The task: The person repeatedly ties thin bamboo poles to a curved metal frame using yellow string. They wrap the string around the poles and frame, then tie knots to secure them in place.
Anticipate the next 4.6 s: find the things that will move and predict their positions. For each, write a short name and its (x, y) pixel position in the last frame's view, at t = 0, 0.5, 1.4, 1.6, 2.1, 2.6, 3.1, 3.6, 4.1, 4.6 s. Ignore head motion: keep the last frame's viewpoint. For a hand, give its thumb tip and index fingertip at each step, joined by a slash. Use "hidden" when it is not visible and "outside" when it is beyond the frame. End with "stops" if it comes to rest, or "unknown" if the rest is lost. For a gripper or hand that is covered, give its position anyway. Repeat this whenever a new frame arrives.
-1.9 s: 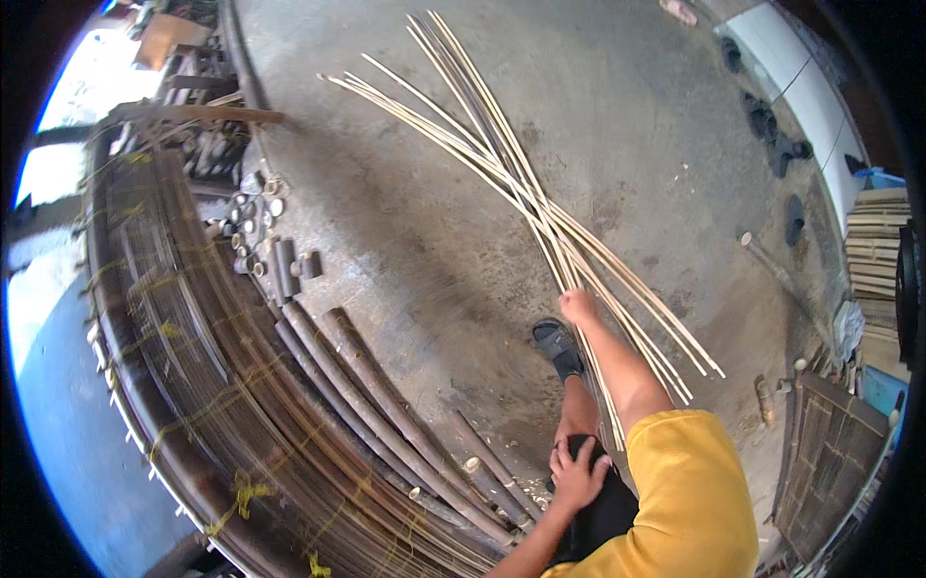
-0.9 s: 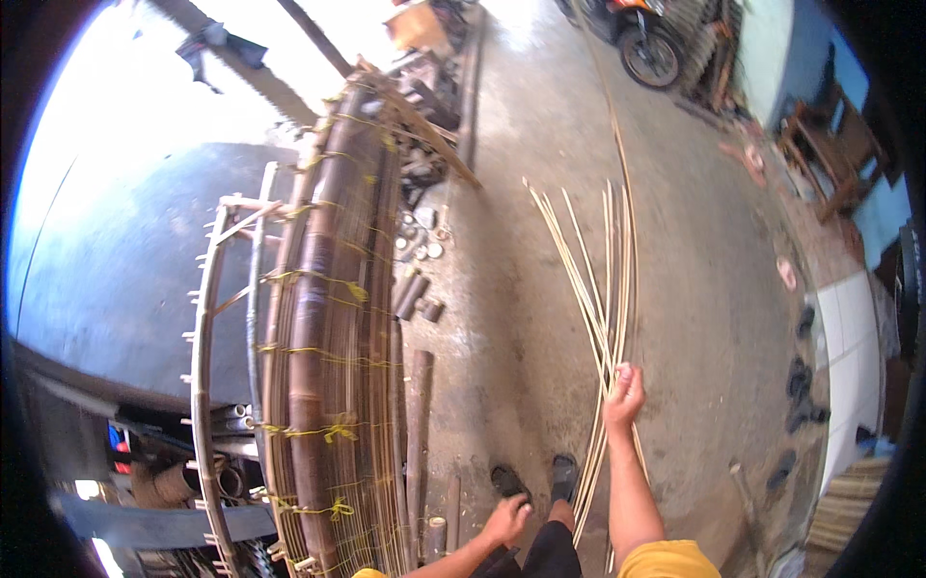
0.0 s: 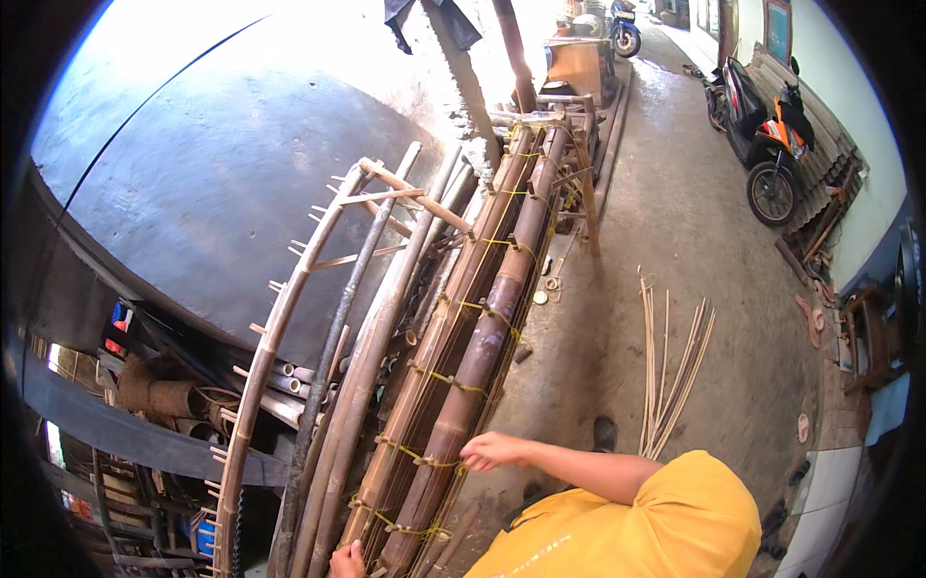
long thin bamboo strip: (441, 373) (503, 220) (514, 176) (510, 180) (504, 182) (509, 177) (513, 171) stops
yellow string: hidden (534, 126) (534, 126) (534, 126) (534, 126) (534, 126) (547, 130) (551, 136) (547, 123) (534, 144)
yellow string: hidden (543, 143) (532, 143) (538, 141) (496, 131) (530, 147) (528, 150) stops
left hand: (356, 540)/(352, 542) (478, 265)/(466, 264) (523, 182)/(519, 185) (528, 179)/(520, 181) (526, 184)/(525, 188) (482, 181)/(480, 189) (540, 144)/(537, 152) (537, 143)/(537, 146) (520, 120)/(522, 122) (491, 143)/(491, 149)
right hand: (466, 448)/(463, 457) (601, 293)/(596, 304) (565, 188)/(562, 199) (552, 153)/(546, 157) (505, 155)/(517, 162) (569, 165)/(568, 170) (515, 123)/(516, 135) (570, 139)/(575, 144) (560, 120)/(563, 132) (560, 141)/(566, 148)

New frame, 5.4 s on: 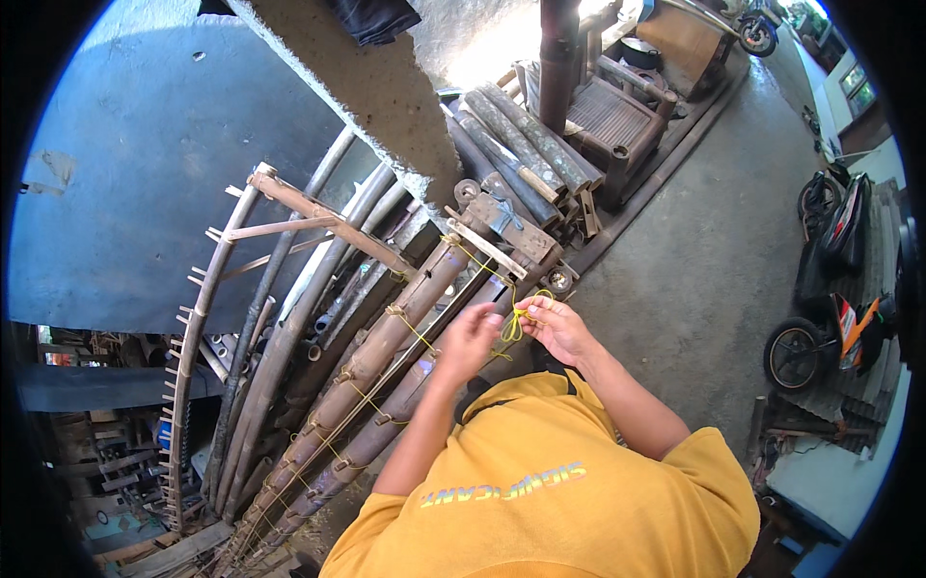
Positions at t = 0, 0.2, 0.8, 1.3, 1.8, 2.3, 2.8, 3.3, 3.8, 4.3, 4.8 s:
yellow string: (514, 314) (516, 312) (520, 321) (518, 316) (523, 312) (513, 341) (498, 376) (455, 389) (415, 410) (431, 543) hidden
left hand: (495, 319)/(494, 307) (512, 316)/(513, 308) (514, 316)/(519, 313) (512, 308)/(517, 307) (515, 307)/(521, 311) (510, 347)/(516, 344) (502, 387)/(488, 384) (435, 385)/(432, 376) (398, 426)/(404, 420) outside (393, 573)/(392, 564)
right hand: (533, 309)/(523, 307) (538, 305)/(525, 301) (520, 315)/(524, 315) (525, 311)/(522, 311) (531, 336)/(533, 334) (578, 345)/(584, 350) (494, 382)/(496, 381) (498, 392)/(501, 397) (440, 387)/(446, 388) (399, 464)/(401, 461) (394, 566)/(388, 566)

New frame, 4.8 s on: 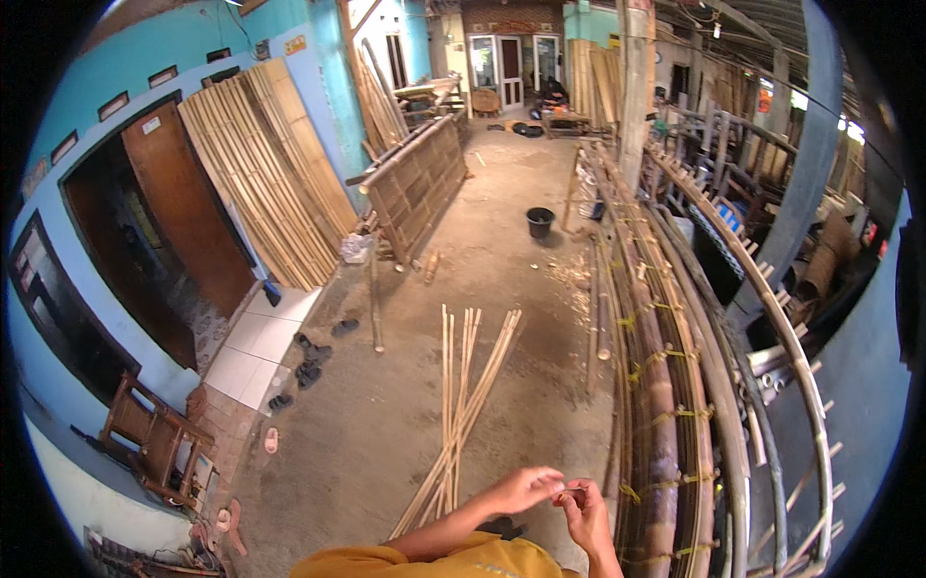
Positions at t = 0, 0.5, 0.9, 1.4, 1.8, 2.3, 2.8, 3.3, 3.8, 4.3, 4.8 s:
left hand: (560, 486)/(561, 479) (524, 386)/(526, 391) (528, 282)/(528, 283) (545, 228)/(547, 232) (535, 208)/(535, 212) (543, 196)/(541, 198) (568, 185)/(569, 188) (590, 200)/(593, 206) (572, 243)/(575, 255) (575, 329)/(579, 345) (608, 470)/(618, 492)
right hand: (566, 498)/(570, 488) (545, 383)/(550, 380) (545, 294)/(539, 293) (552, 221)/(550, 219) (580, 198)/(586, 200) (599, 174)/(604, 173) (603, 177)/(609, 177) (569, 228)/(571, 235) (541, 277)/(539, 287) (548, 339)/(543, 349) (528, 455)/(522, 460)

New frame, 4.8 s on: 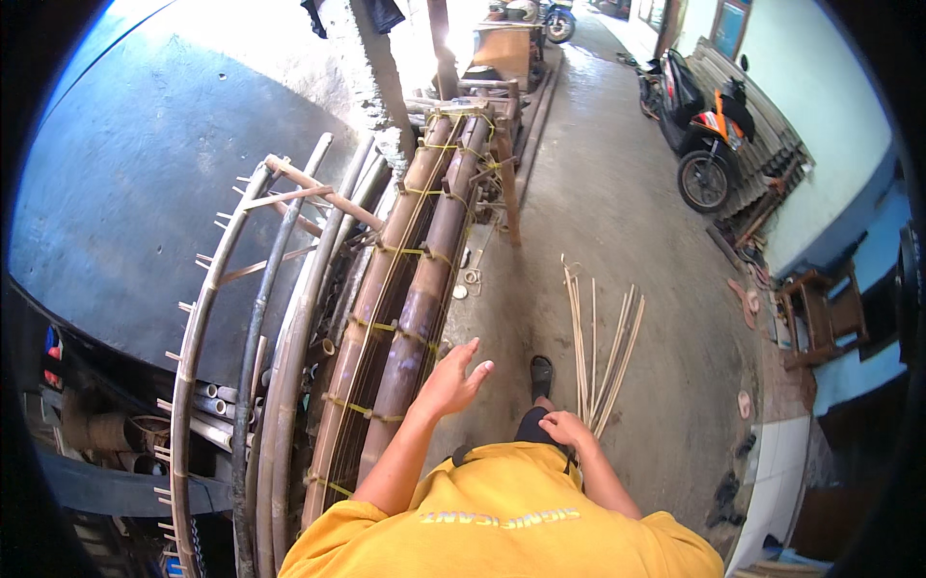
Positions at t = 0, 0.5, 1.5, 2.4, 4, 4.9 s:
long thin bamboo strip: (369, 325) (371, 356) (380, 397) stops
yellow string: (405, 251) (405, 251) (405, 251) (386, 253) (400, 253) (400, 253)
yellow string: (376, 327) (376, 327) (376, 327) (376, 327) (301, 387) (379, 332)
left hand: (489, 366)/(476, 341) (426, 207)/(410, 206) (416, 200)/(419, 206) (398, 272)/(394, 273) (376, 344)/(375, 343) (324, 331)/(324, 334)
right hand: (542, 424)/(544, 421) (471, 231)/(467, 243) (470, 226)/(484, 228) (343, 270)/(346, 289) (320, 355)/(336, 364) (418, 454)/(411, 451)

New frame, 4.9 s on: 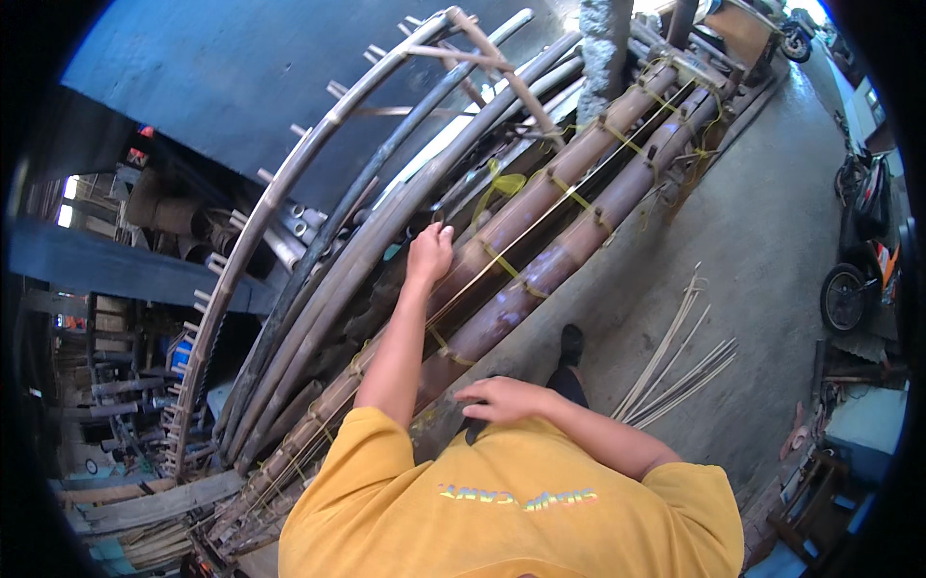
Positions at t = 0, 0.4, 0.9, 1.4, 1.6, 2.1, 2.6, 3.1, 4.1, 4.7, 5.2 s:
yellow string: (441, 344) (346, 313) (437, 342) (434, 324) (373, 387) stops
yellow string: (365, 390) (365, 390) (365, 390) (365, 390) (365, 390) (337, 407) (369, 398) (330, 435) (321, 432) (320, 440) (320, 440)
yellow string: hidden (323, 436) (323, 436) (323, 436) (323, 436) (323, 436) hidden hidden hidden (288, 478) (259, 478)
left hand: (444, 227)/(442, 226) (422, 324)/(417, 314) (423, 317)/(427, 316) (286, 265)/(294, 262) (249, 315)/(246, 316) (375, 371)/(382, 361) (345, 348)/(354, 344) (305, 388)/(310, 379) (292, 373)/(302, 369) (301, 449)/(301, 443) (302, 447)/(305, 440)
right hand: (468, 406)/(463, 394) (345, 338)/(355, 346) (441, 397)/(459, 398) (518, 365)/(515, 361) (446, 416)/(436, 419) (340, 348)/(360, 340) (393, 446)/(410, 448) (364, 460)/(360, 459) (355, 481)/(372, 478) (311, 479)/(307, 482) (268, 472)/(292, 476)

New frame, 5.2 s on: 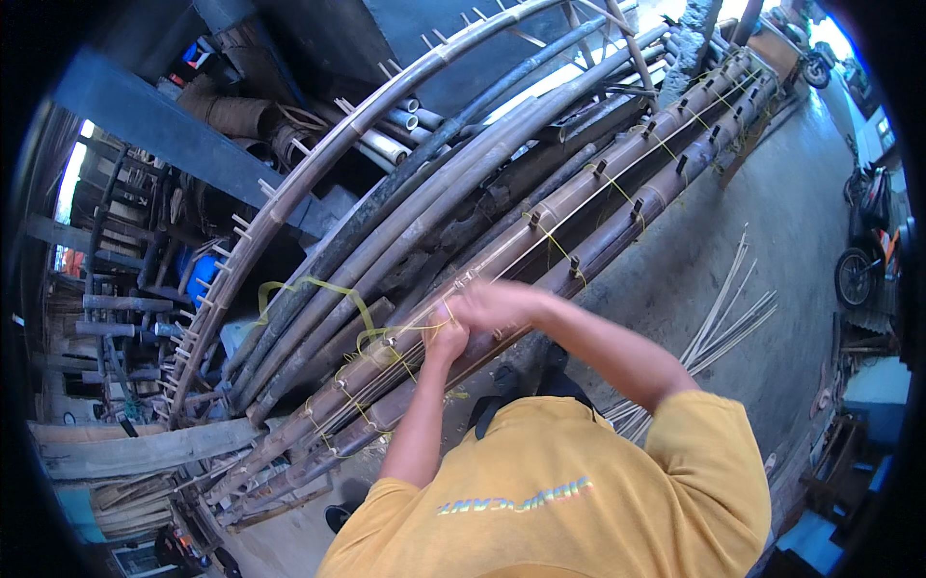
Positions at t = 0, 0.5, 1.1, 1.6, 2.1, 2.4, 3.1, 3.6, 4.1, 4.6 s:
yellow string: (412, 329) (476, 303) (483, 313) stops
yellow string: (402, 361) (402, 361) (402, 361) (345, 359) (416, 375) (410, 360) stops
yellow string: (356, 406) (356, 406) (356, 406) (356, 406) (356, 406) (347, 403) (329, 397) (357, 402) (361, 392) (368, 393)
yellow string: (320, 431) (320, 431) (320, 431) (320, 431) (320, 431) (320, 431) (320, 431) (320, 431) (320, 431) (304, 406)
left hand: (465, 302)/(463, 297) (428, 226)/(432, 230) (215, 259)/(220, 262) (413, 350)/(409, 339) (397, 341)/(405, 342) (385, 285)/(387, 286) (368, 385)/(371, 376) (332, 358)/(346, 359) (202, 331)/(200, 327) (339, 421)/(337, 411)
right hand: (440, 314)/(461, 333) (486, 383)/(495, 374) (462, 430)/(454, 408) (356, 328)/(382, 326) (416, 427)/(433, 433) (435, 432)/(438, 425) (320, 360)/(337, 348) (370, 452)/(388, 456) (460, 423)/(440, 417) (272, 440)/(283, 445)

